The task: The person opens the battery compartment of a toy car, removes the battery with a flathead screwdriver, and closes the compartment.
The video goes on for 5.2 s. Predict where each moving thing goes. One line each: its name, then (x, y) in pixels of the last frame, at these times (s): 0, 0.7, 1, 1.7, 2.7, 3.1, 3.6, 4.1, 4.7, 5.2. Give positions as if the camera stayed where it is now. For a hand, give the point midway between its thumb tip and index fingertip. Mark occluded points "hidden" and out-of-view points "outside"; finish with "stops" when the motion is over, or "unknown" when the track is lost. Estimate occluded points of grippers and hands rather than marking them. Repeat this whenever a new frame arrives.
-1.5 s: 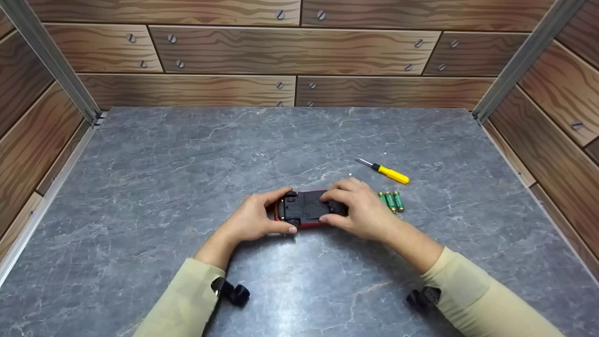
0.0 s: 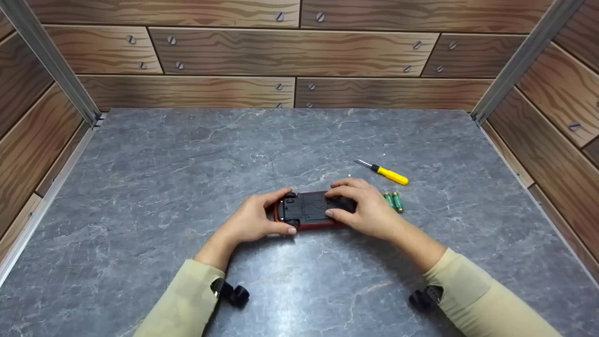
red toy car: (314, 210) (314, 210) (314, 210) (317, 209) (317, 209) (317, 209) (316, 209) (317, 208) (320, 199) (323, 188)
left hand: (303, 212) (303, 212) (303, 212) (297, 212) (292, 218) (292, 218) (292, 218) (291, 216) (292, 209) (290, 196)
right hand: (334, 208) (332, 210) (334, 207) (355, 208) (358, 215) (357, 215) (357, 216) (357, 216) (363, 205) (371, 195)

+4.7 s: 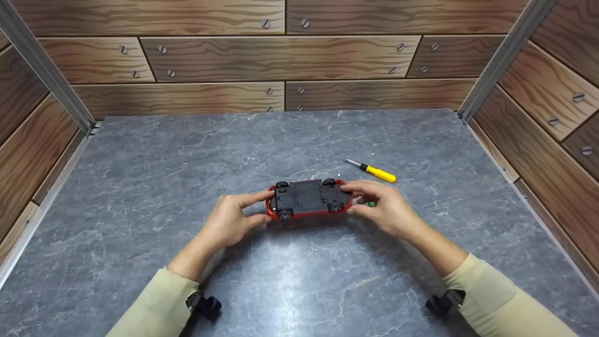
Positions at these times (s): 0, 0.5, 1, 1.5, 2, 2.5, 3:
red toy car: (309, 198) (311, 187) (308, 174) (307, 167) (304, 175) (300, 178) (299, 182)
left hand: (282, 209) (279, 196) (275, 175) (275, 163) (278, 169) (278, 174) (277, 179)
right hand: (351, 203) (357, 192) (358, 178) (354, 172) (348, 176) (342, 179) (337, 180)

